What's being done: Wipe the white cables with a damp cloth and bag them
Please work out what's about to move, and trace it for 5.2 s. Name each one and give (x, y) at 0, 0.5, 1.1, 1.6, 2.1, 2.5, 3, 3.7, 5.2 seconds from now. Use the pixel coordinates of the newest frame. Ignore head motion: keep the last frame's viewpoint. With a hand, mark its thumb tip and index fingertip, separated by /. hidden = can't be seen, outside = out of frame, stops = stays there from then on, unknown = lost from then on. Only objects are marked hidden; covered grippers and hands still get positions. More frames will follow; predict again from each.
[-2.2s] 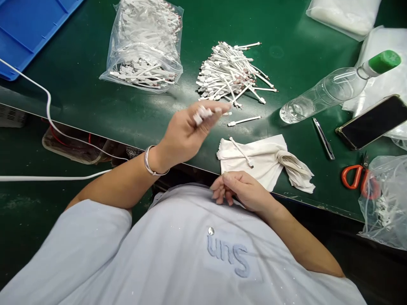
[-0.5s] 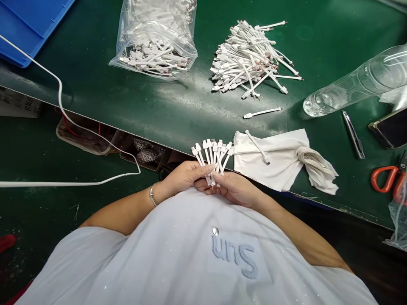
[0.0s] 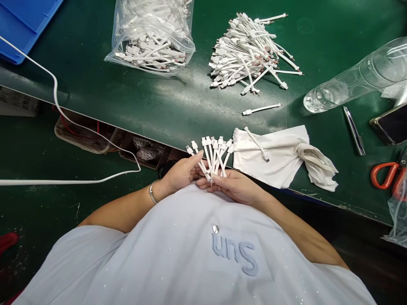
bunch of short white cables: (211, 158) (214, 157) (211, 162) (209, 160) (214, 161) (213, 158) (212, 160) (210, 160) (163, 37)
short white cable: hidden hidden hidden (213, 160) (248, 150) (276, 154) stops
crumpled white wiping rag: (318, 166) (318, 166) (318, 166) (318, 166) (318, 166) (318, 166) (318, 166) (318, 166) (300, 152)
left hand: (206, 150)/(217, 173) (226, 175)/(226, 175) (221, 177)/(226, 171) (219, 180)/(225, 171) (216, 162)/(227, 171) (214, 163)/(225, 176) (204, 149)/(225, 173) (211, 164)/(226, 171) (149, 25)/(180, 40)
right hand: (211, 176)/(200, 182) (212, 191)/(206, 187) (200, 146)/(203, 141) (215, 152)/(218, 154) (265, 155)/(261, 153) (218, 184)/(207, 167) (219, 181)/(207, 171) (230, 153)/(223, 151) (311, 151)/(305, 144)

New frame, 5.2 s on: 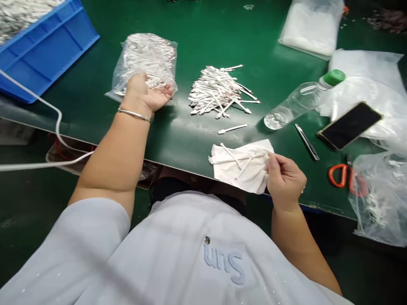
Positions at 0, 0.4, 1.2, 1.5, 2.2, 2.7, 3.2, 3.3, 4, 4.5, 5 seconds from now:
short white cable: (231, 155) (231, 155) (226, 144) (246, 142) (238, 159) stops
crumpled white wiping rag: (268, 161) (285, 167) (310, 167) (323, 168) (342, 65) (317, 128) (301, 115) (296, 111) (232, 167) (248, 160) (248, 160)
clear bottle with green cap: (302, 101) (302, 101) (302, 101) (302, 101) (299, 98) (324, 102) (300, 98) stops
left hand: (144, 77)/(168, 85) (192, 107)/(188, 115) (234, 167)/(236, 171) (239, 166)/(248, 170) (227, 166)/(228, 164) (228, 169)/(229, 166) (228, 170)/(229, 169) stops
right hand: (272, 160)/(269, 154) (297, 155)/(291, 159) unknown

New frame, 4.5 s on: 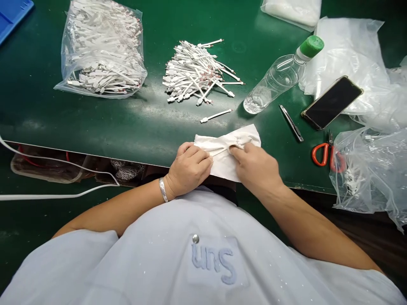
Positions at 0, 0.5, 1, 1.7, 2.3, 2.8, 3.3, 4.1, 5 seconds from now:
short white cable: (220, 151) (220, 151) (220, 151) (220, 153) (220, 146) (218, 148) (238, 141) hidden (224, 146)
short white cable: (238, 142) (238, 142) (238, 142) (238, 142) (238, 142) (238, 142) (238, 142) (254, 154) (232, 165)
crumpled white wiping rag: (231, 150) (232, 149) (233, 149) (229, 156) (229, 163) (229, 143) (264, 158) (265, 162) (320, 32)
left hand: (210, 162)/(211, 164) (210, 162)/(211, 163) (210, 162)/(211, 163) (209, 159)/(208, 159) (205, 151)/(207, 153) (207, 154)/(205, 157) (229, 139)/(228, 145) (236, 139)/(231, 141) (210, 164)/(209, 163)
right hand: (238, 158)/(226, 152) (238, 156)/(229, 149) (235, 156)/(233, 144) (232, 165)/(224, 153) (239, 168)/(226, 162) (231, 154)/(221, 145) (264, 165)/(255, 157) (262, 167)/(255, 159) (289, 56)/(310, 41)

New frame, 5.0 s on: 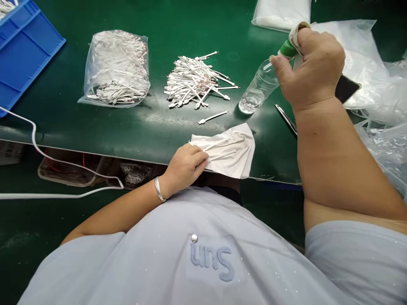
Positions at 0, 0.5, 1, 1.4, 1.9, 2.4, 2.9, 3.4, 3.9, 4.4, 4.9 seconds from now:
crumpled white wiping rag: (297, 36) (348, 61) (267, 126) (222, 160) (231, 155) (239, 156) (239, 155) (236, 155) (231, 156) (228, 158) (227, 158)
clear bottle with green cap: (265, 80) (290, 82) (271, 78) stops
right hand: (271, 59)/(291, 45) (341, 54)/(325, 57) unknown

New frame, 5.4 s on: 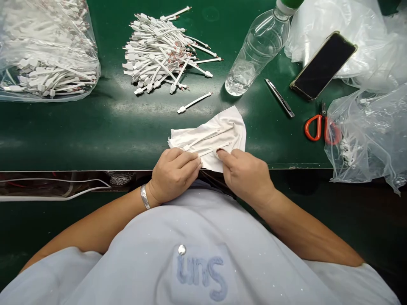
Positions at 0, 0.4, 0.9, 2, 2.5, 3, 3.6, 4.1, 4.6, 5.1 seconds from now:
short white cable: (211, 152) (211, 151) (212, 152) (213, 151) (212, 152) (212, 152) (213, 154) (210, 164) (205, 163) (211, 145)
crumpled white wiping rag: (219, 152) (220, 153) (227, 147) (246, 128) (228, 142) (232, 141) (246, 141) (258, 138) (216, 170) (235, 154)
left hand: (198, 165)/(201, 163) (198, 166)/(201, 164) (198, 165)/(200, 164) (198, 166)/(198, 166) (198, 159)/(197, 158) (196, 158)/(195, 159) (196, 157)/(196, 160) (191, 162)/(197, 162) (193, 160)/(196, 162) (192, 162)/(191, 168)
right hand: (226, 160)/(217, 152) (232, 159)/(219, 152) (242, 146)/(225, 148) (252, 135)/(241, 135) (230, 147)/(224, 145) (233, 147)/(226, 145) (253, 148)/(238, 146) (262, 148)/(246, 140) (224, 169)/(216, 171) (240, 160)/(226, 155)

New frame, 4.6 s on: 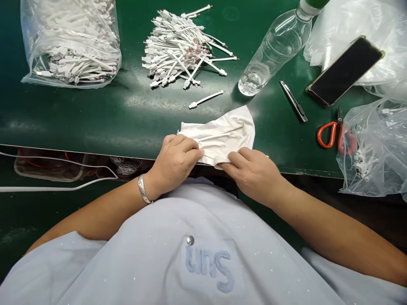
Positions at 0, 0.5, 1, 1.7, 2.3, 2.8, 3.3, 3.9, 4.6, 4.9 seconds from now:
short white cable: (216, 136) (219, 134) (216, 128) (67, 80) hidden hidden hidden hidden hidden hidden
short white cable: (211, 158) (218, 140) (217, 135) (69, 87) hidden hidden hidden hidden hidden hidden
crumpled white wiping rag: (221, 166) (242, 152) (240, 151) (232, 145) (237, 143) (213, 138) stops
small handful of white cables: hidden hidden hidden hidden hidden hidden hidden (191, 84) (202, 90) (207, 94)
left hand: (199, 154)/(202, 156) (198, 155)/(196, 161) (191, 145)/(194, 147) (50, 85)/(65, 94) (74, 85)/(82, 92) (171, 66)/(175, 72) (155, 58)/(148, 49) (186, 93)/(172, 86) (185, 93)/(193, 82) (204, 108)/(198, 85)
right hand: (229, 165)/(220, 167) (246, 158)/(232, 152) (242, 157)/(231, 151) (233, 152)/(223, 146) (233, 150)/(232, 144) (211, 148)/(209, 136) (213, 147)/(209, 136) stops

